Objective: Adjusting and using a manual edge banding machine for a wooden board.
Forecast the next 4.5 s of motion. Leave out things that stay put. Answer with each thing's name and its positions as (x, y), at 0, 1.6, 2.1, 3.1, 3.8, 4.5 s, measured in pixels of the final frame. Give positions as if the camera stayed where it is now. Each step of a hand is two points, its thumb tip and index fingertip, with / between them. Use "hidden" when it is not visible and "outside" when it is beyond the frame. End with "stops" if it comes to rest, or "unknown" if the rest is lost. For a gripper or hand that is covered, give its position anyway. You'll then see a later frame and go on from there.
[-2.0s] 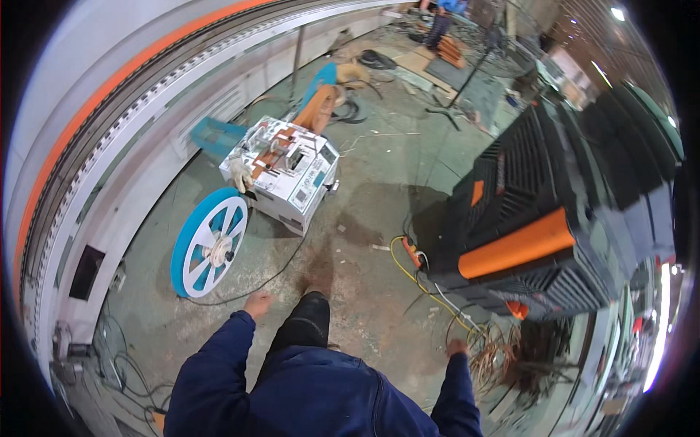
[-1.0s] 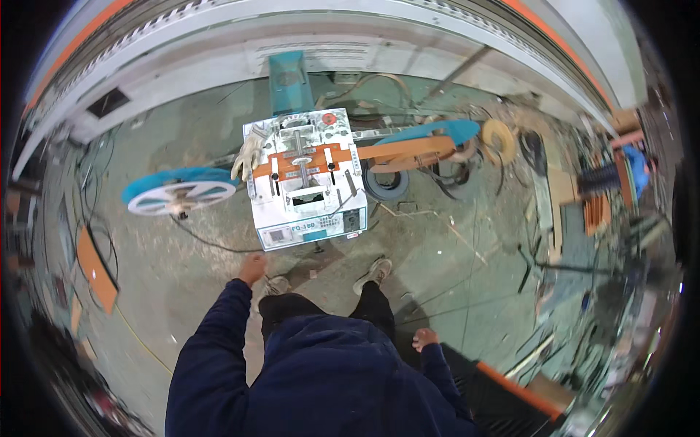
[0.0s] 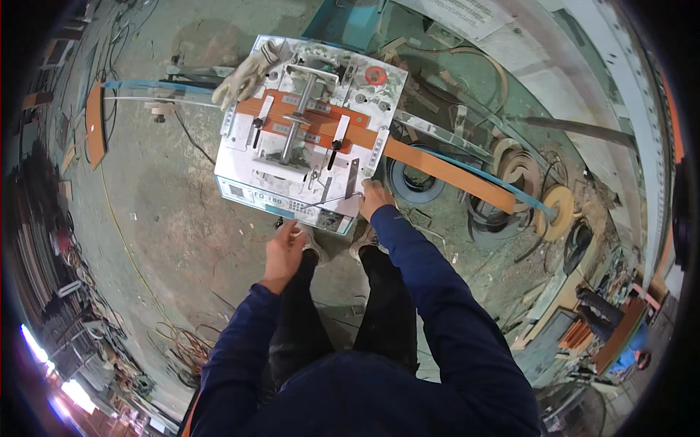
long metal hex key: (334, 200) (348, 170) (279, 65) (299, 43) (290, 46) (285, 40)
left hand: (304, 235)/(297, 221) (251, 179)/(235, 165) (253, 156)/(240, 149) stops
right hand: (361, 198)/(366, 188) (370, 159)/(374, 154) (274, 50)/(290, 45) (291, 22)/(305, 15) (263, 29)/(284, 22) (289, 25)/(307, 20)

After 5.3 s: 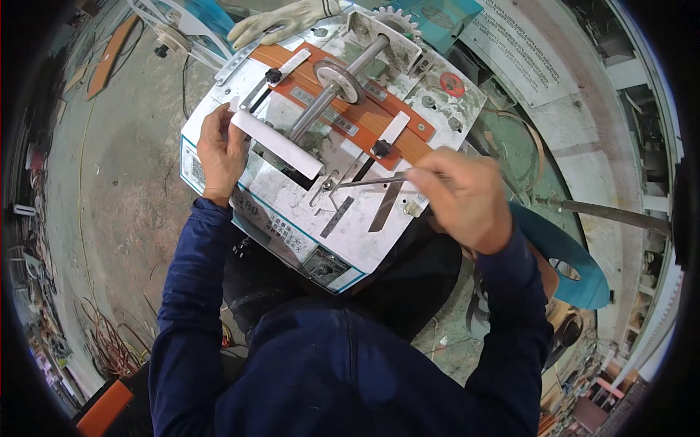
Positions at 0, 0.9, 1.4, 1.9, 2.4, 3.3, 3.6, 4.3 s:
long metal hex key: (376, 181) hidden hidden hidden hidden (334, 155) (334, 183) (349, 145)
left hand: (237, 119)/(230, 106) (238, 120)/(229, 107) (235, 118)/(226, 105) (235, 175)/(228, 160) (327, 181)/(329, 183) (329, 175)/(333, 177) (333, 175)/(334, 186) (330, 173)/(336, 172)
right hand: (416, 169)/(427, 175) (291, 213)/(327, 172) (308, 194)/(314, 183) (249, 200)/(228, 132) (267, 159)/(307, 70) (318, 183)/(318, 148) (332, 174)/(320, 174) (322, 141)/(325, 131)

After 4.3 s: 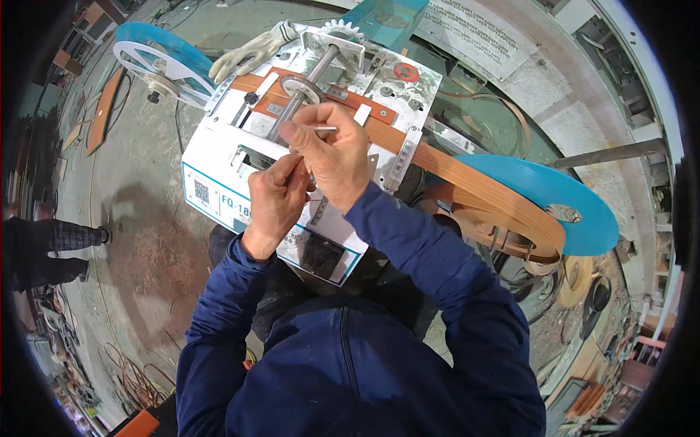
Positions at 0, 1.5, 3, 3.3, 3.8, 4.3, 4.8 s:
long metal hex key: (316, 133) (317, 161) (335, 19) (337, 29) (344, 109) (296, 206) (340, 206)
left hand: (308, 164)/(314, 163) (300, 184)/(292, 158) (252, 155)/(233, 140) (251, 157)/(232, 142) (245, 157)/(230, 143) (269, 223)/(255, 199) (303, 228)/(299, 205)
right hand: (286, 127)/(292, 124) (322, 148)/(310, 129) outside outside/(330, 4) (357, 84)/(337, 71) (340, 243)/(318, 232) (387, 218)/(386, 202)

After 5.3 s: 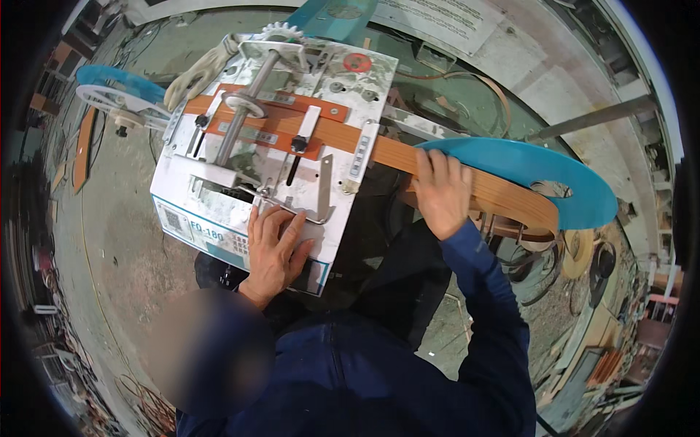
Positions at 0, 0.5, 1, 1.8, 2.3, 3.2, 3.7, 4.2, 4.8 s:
wood-grain edge banding roll: (499, 205) (494, 205) (486, 203) (490, 213) (492, 225) (481, 214) (500, 219) (476, 235) (485, 209)
left hand: (307, 243)/(304, 216) (316, 235)/(316, 215) (302, 230)/(304, 211) (324, 231)/(315, 201) (322, 233)/(316, 205) (379, 255)/(385, 212) (457, 209)/(466, 192) (465, 215)/(477, 204) (466, 196)/(477, 178)
right hand: (423, 178)/(424, 153) (429, 179)/(432, 176) (444, 180)/(451, 181) (466, 200)/(459, 164) (549, 244)/(557, 212) (570, 227)/(579, 208) (599, 245)/(626, 241) (505, 266)/(516, 258) (544, 234)/(554, 219)

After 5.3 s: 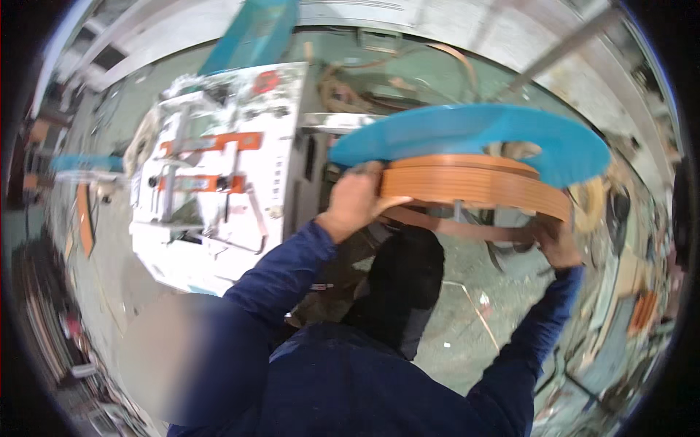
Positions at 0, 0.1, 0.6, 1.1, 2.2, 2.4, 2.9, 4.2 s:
long metal hex key: (234, 245) (234, 245) (234, 245) (234, 245) (229, 247) (225, 246) (228, 247) (242, 306)
wood-grain edge banding roll: (470, 191) (462, 183) (451, 184) (444, 191) stops
black adjustment crank knob: hidden hidden hidden hidden (178, 318) (178, 318) (192, 314) (198, 312)
left hand: (405, 199)/(379, 172) (406, 195)/(374, 167) (397, 230)/(378, 188) (161, 265)/(145, 254) (184, 293)/(179, 286) (211, 302)/(203, 298) (209, 316)/(223, 305) (215, 305)/(236, 302)
right hand: (534, 229)/(533, 215) (538, 213)/(531, 217) (507, 216)/(503, 218) (322, 220)/(330, 216) (253, 265)/(244, 259) (252, 267)/(244, 260) (252, 258)/(249, 250) (260, 255)/(266, 262)

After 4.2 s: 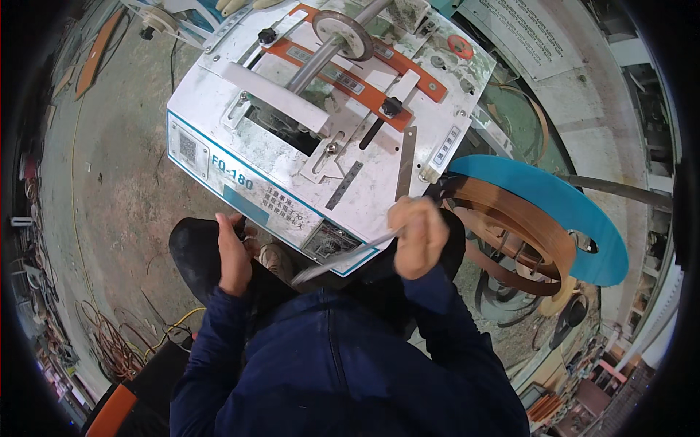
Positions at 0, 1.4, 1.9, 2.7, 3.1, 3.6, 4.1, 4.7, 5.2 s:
left hand: (231, 215)/(257, 223) (223, 211)/(240, 214) (226, 212)/(239, 214) (226, 209)/(245, 223) (228, 208)/(241, 224) (223, 212)/(243, 224) (224, 209)/(241, 225) (229, 214)/(247, 224) (225, 213)/(240, 219)
right hand: (412, 213)/(399, 219) (372, 230)/(385, 239) stops

